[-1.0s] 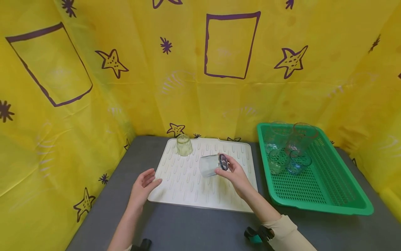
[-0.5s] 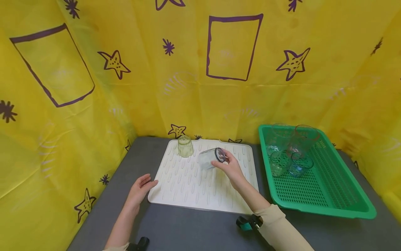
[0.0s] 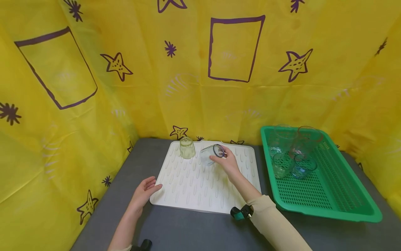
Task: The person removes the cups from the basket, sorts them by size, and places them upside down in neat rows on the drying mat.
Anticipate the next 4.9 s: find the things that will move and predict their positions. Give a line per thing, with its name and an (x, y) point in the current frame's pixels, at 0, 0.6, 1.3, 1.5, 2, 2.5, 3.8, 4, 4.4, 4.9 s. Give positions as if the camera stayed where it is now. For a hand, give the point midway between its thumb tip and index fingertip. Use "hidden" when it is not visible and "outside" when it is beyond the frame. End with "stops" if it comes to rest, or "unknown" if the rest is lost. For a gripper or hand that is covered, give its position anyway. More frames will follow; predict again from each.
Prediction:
gray-blue glass cup: (211, 154) (208, 151) stops
right hand: (213, 152) (209, 148) (205, 146) (203, 146) (202, 146) (204, 146) (223, 149) (229, 149) (246, 152) (273, 153)

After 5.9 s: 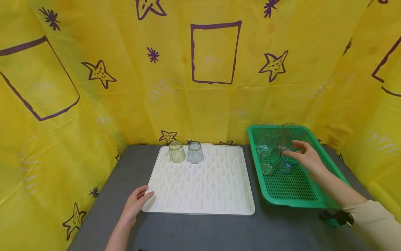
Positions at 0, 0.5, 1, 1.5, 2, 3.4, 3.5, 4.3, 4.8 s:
blue glass cup: (289, 163) (289, 163) (289, 163) (289, 163) (289, 162) (295, 157) (295, 156) (277, 155) (261, 159)
right hand: (288, 146) (295, 148) (294, 154) (293, 156) (291, 159) (298, 152) (298, 151) (280, 149) (263, 154)

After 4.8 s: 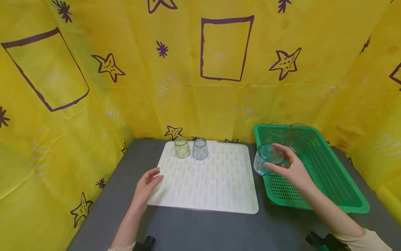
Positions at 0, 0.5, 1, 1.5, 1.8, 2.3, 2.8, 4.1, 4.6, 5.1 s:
blue glass cup: (268, 159) (252, 162) (244, 166) (236, 172) (232, 175) (229, 180) (227, 182) (226, 176) (228, 179) (228, 183)
left hand: (157, 174) (179, 169) (201, 168) (215, 173) (220, 175) (224, 179) (224, 180) (219, 176) (216, 176) (217, 179)
right hand: (269, 154) (254, 157) (244, 162) (235, 167) (231, 171) (226, 176) (226, 177) (228, 180) (228, 181) (229, 186)

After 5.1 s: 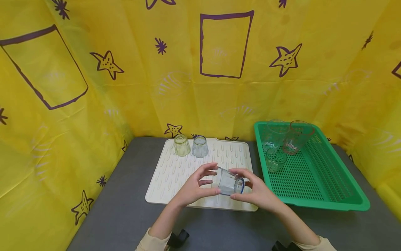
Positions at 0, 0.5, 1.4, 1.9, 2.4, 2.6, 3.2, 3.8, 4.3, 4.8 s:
blue glass cup: (228, 181) (227, 185) (227, 181) (224, 178) (223, 178) (221, 177) (219, 175) (219, 169) (216, 163) (217, 154)
left hand: (217, 178) (218, 183) (215, 179) (212, 176) (210, 176) (208, 176) (198, 176) (175, 171) (159, 167) (153, 163)
right hand: (228, 184) (227, 187) (228, 182) (228, 179) (227, 178) (226, 176) (225, 173) (223, 166) (220, 158) (219, 150)

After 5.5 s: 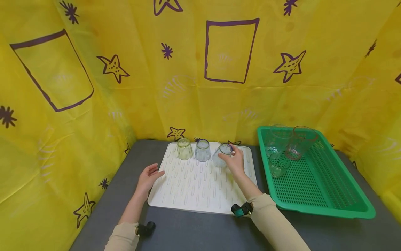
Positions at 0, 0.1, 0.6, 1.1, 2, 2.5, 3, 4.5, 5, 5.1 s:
right hand: (222, 150) (222, 150) (220, 148) (220, 149) (222, 149) (229, 148) (233, 148) (284, 146) (286, 154) (286, 157)

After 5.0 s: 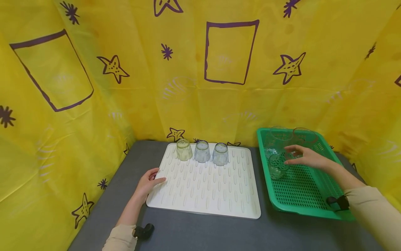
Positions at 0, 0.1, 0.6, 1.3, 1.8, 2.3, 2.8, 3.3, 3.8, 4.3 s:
pale green glass cup: (278, 167) (278, 167) (278, 167) (278, 166) (280, 163) (284, 158) (280, 156) (276, 161) (266, 169) (258, 175)
left hand: (158, 175) (158, 175) (158, 176) (158, 175) (158, 175) (158, 176) (158, 175) (159, 174) (158, 173) (167, 170)
right hand: (286, 156) (285, 158) (282, 164) (280, 165) (283, 160) (287, 155) (286, 151) (282, 156) (270, 164) (258, 170)

